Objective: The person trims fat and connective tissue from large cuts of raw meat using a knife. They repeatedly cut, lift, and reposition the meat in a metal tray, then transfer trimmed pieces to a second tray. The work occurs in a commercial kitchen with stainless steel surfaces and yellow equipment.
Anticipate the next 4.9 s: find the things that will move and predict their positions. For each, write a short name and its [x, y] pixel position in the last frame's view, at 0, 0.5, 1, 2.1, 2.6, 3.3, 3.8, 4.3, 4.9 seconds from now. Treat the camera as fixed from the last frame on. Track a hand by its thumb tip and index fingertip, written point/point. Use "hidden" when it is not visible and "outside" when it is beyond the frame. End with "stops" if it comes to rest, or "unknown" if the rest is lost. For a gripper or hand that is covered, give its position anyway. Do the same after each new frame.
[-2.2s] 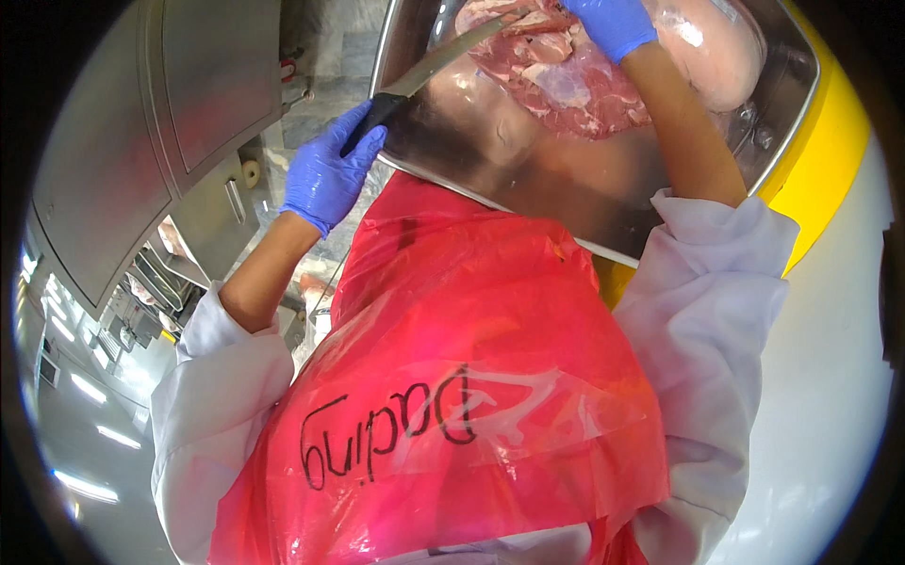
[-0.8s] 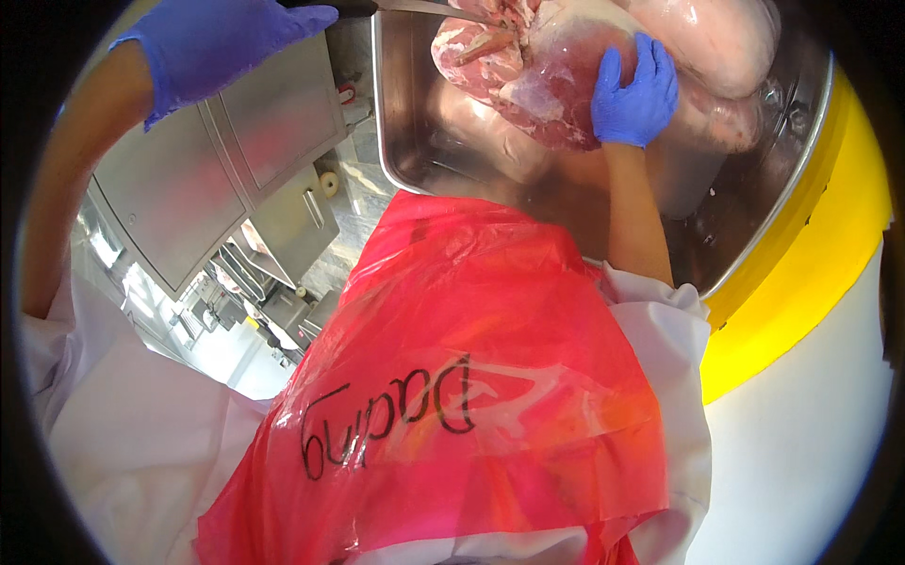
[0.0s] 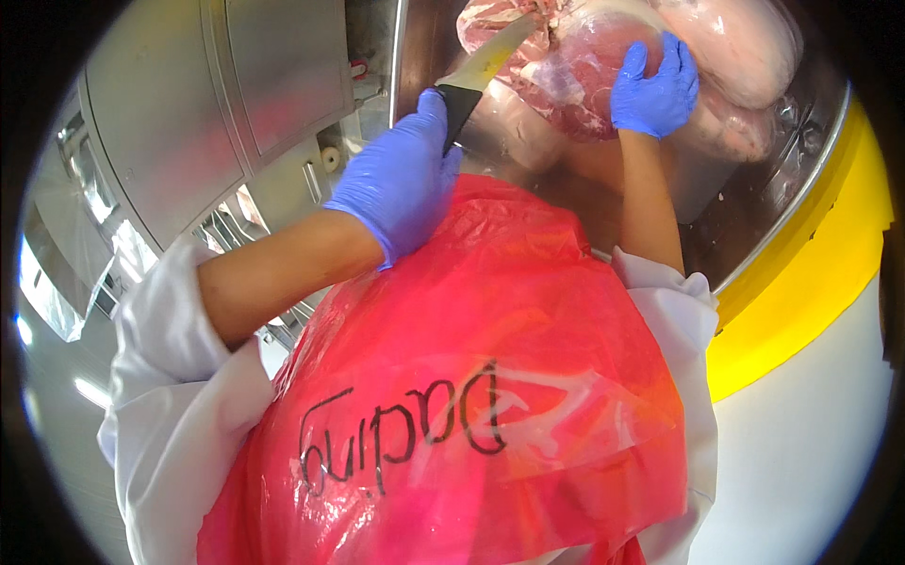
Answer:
black-handled butcher knife: [474, 73] [491, 103] [427, 95] [413, 75] [447, 95] [465, 86] [442, 108] [441, 103] [433, 104]
small meat trimming: hidden hidden hidden hidden hidden hidden hidden [564, 52] [611, 116]
left hand: [449, 152]/[436, 108] [479, 170]/[456, 125] [407, 157]/[394, 99] [372, 127]/[362, 81] [428, 149]/[416, 97] [441, 128]/[431, 89] [419, 156]/[405, 118] [414, 155]/[401, 118] [410, 157]/[397, 120]
right hand: [633, 42]/[668, 33] [639, 43]/[671, 36] [641, 42]/[672, 35] [634, 45]/[665, 35] [638, 45]/[668, 37] [638, 36]/[659, 23] [572, 32]/[566, 24] [576, 58]/[574, 52] [609, 136]/[615, 131]

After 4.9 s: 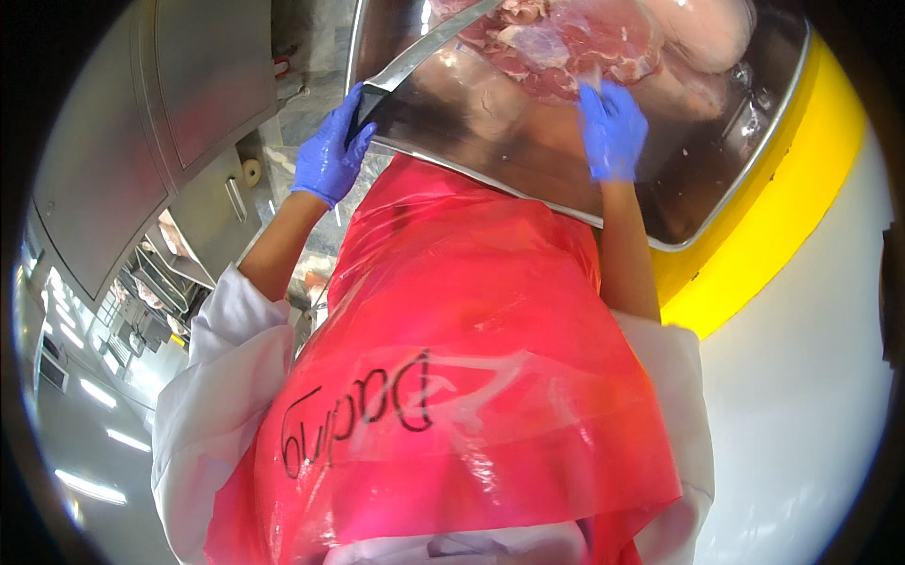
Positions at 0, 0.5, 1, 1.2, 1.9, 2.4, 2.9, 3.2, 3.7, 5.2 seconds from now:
black-handled butcher knife: [400, 68] outside [354, 65] [312, 54] [297, 51] [349, 42] [500, 66] [546, 93] [445, 8] [305, 16]
pale strip of fatty meat: hidden hidden hidden hidden [506, 51] [569, 76] [610, 286] hidden hidden hidden
left hand: [372, 128]/[357, 86] [336, 57]/[322, 15] [290, 89]/[291, 44] [252, 106]/[247, 68] [247, 106]/[244, 79] [283, 106]/[277, 73] [393, 65]/[418, 25] [447, 63]/[484, 32] [343, 35]/outside [249, 70]/[250, 26]
right hand: [590, 96]/[594, 92] [613, 266]/[614, 275] [630, 251]/[620, 261] [674, 252]/[678, 247] [514, 53]/[514, 32] [572, 93]/[557, 74] [598, 297]/[604, 283] [505, 334]/[518, 344] [585, 317]/[593, 311] [411, 6]/[514, 2]

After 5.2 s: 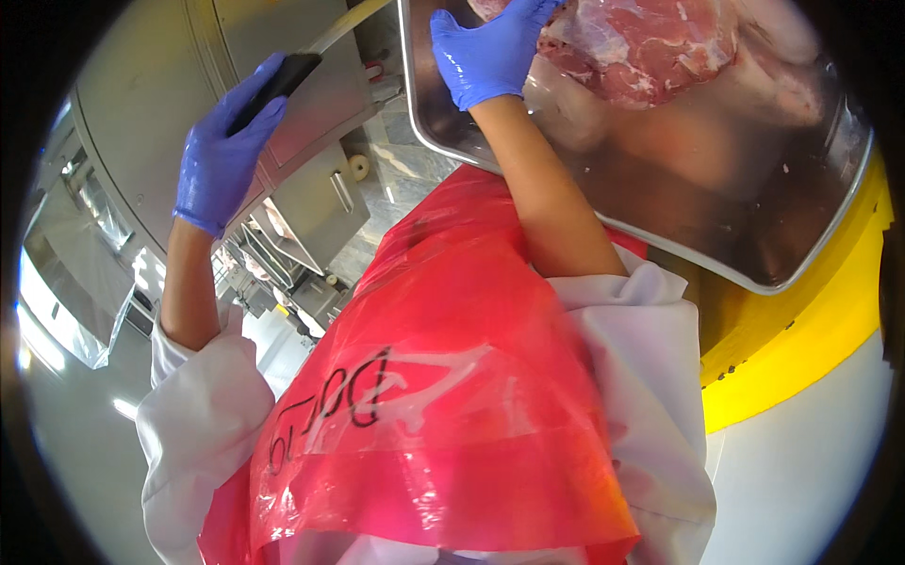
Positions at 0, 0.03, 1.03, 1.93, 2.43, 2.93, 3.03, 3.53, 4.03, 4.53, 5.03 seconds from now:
black-handled butcher knife: [322, 45] [326, 37] [508, 112] [614, 94] [652, 92] [555, 81] [594, 75] [574, 91] hidden hidden hidden
large cut of raw pork: [615, 35] [616, 34] [628, 33] [628, 33] [612, 31] [605, 25] [605, 27] [594, 19] [576, 17] [540, 5] [555, 40]
left hand: [278, 104]/[274, 63] [281, 98]/[277, 57] [482, 180]/[478, 158] [644, 150]/[623, 143] [691, 161]/[674, 151] [574, 123]/[582, 156] [648, 117]/[654, 151] [585, 148]/[570, 147] [441, 58]/[435, 50] [392, 4]/outside [350, 3]/outside
right hand: [442, 12]/outside [442, 12]/outside [541, 128]/[562, 74] [703, 50]/[729, 22] [638, 4]/outside outside outside outside outside outside/[711, 20] [688, 10]/outside

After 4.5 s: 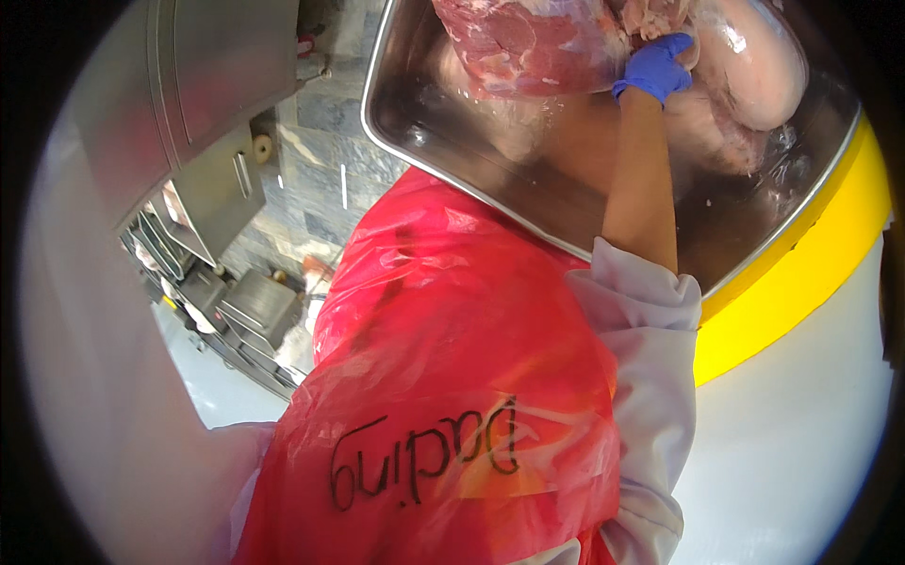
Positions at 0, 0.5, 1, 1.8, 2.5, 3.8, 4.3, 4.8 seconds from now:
black-handled butcher knife: hidden hidden hidden [509, 64] [473, 44] [406, 16] outside [537, 262]
large cut of raw pork: [552, 31] [547, 65] [550, 74] [548, 76] [537, 72] [584, 65] stops
left hand: outside outside [410, 9]/outside [446, 113]/[481, 72] [400, 85]/[456, 45] [349, 80]/[345, 30] [350, 26]/outside [447, 232]/[505, 228]
right hand: [682, 32]/[680, 72] [661, 57]/[684, 47] [673, 62]/[699, 51] [713, 77]/[679, 59] [713, 69]/[687, 45] [651, 159]/[643, 146] [591, 207]/[590, 189] [479, 274]/[477, 255]

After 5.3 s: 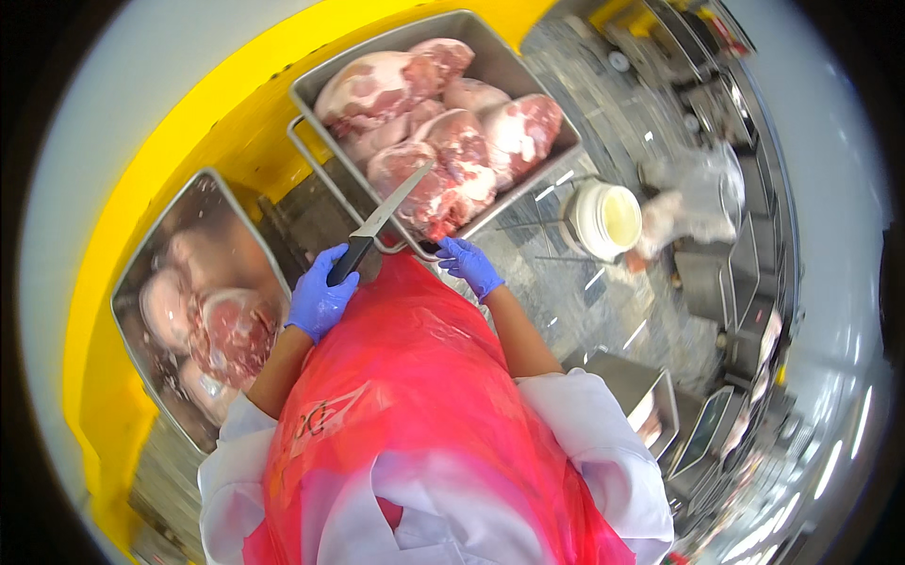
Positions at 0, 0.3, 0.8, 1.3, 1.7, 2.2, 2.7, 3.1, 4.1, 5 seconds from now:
black-handled butcher knife: [378, 220] [480, 232] [613, 225] [605, 217] stops
large cut of raw pork: [235, 336] [235, 336] [235, 336] [235, 336] [235, 336] [243, 330] [251, 329] [250, 332] [224, 268] [482, 71]
left hand: [358, 278]/[345, 249] [482, 260]/[481, 226] [620, 247]/[613, 237] [528, 265]/[521, 258] [281, 367]/[284, 362] [208, 354]/[212, 359] [203, 348]/[218, 341] [207, 364]/[210, 350] [136, 316]/[141, 296] [478, 100]/[470, 92]
right hand: [445, 239]/[438, 247] [508, 260]/[493, 263] [583, 313]/[567, 312] [545, 274]/[533, 278] [401, 268]/[394, 268] [275, 285]/[284, 292] [273, 280]/[271, 291] [267, 274]/[268, 285] [315, 180]/[293, 196] [485, 82]/[488, 92]

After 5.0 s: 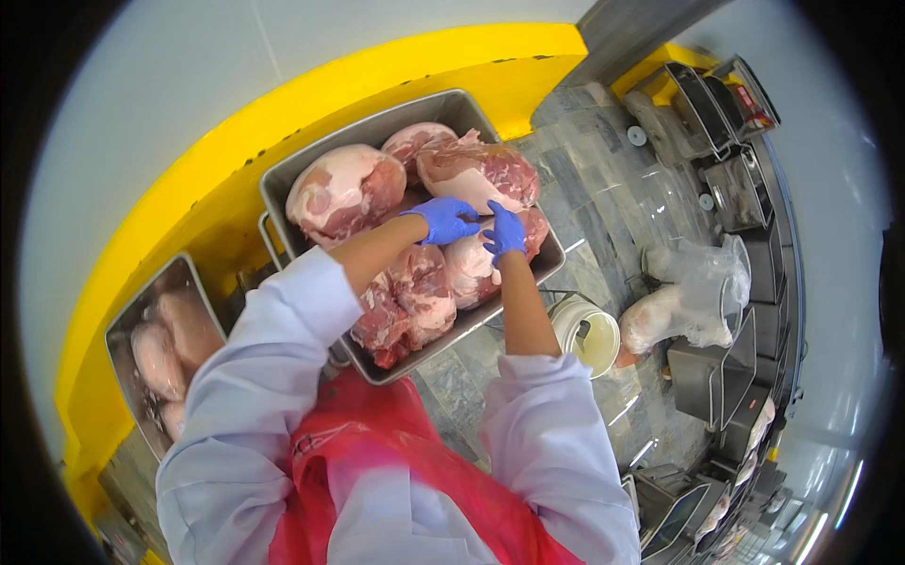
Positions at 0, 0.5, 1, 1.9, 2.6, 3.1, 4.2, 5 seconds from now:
left hand: [480, 234]/[477, 219] [258, 388]/[263, 393] [256, 423]/[261, 428] [535, 410]/[529, 407] [568, 352]/[565, 358] [548, 346]/[549, 353] [661, 342]/[650, 341] [388, 454]/[383, 451]
right hand: [494, 205]/[498, 211] [464, 286]/[463, 278] [311, 352]/[316, 347] [557, 455]/[551, 452] [620, 417]/[611, 420] [612, 402]/[601, 409] [640, 334]/[635, 344] [540, 367]/[530, 373]

